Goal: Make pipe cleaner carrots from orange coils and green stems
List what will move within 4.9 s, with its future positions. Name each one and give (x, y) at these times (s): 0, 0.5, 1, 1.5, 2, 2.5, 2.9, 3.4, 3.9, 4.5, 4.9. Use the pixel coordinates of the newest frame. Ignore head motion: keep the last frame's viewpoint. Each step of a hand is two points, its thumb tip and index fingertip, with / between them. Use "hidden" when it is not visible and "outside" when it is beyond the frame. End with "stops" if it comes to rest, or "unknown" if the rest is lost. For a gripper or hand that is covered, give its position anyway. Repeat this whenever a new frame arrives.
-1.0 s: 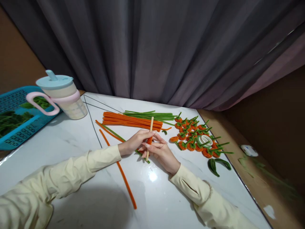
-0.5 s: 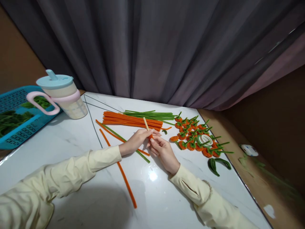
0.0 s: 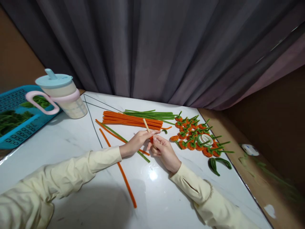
left hand: (155, 131)/(161, 132) (157, 134)/(160, 146) (156, 133)/(161, 133) (156, 134)/(162, 136) (156, 135)/(162, 137) (156, 135)/(161, 136) (156, 135)/(162, 136) (156, 134)/(161, 136) (155, 134)/(160, 136) stops

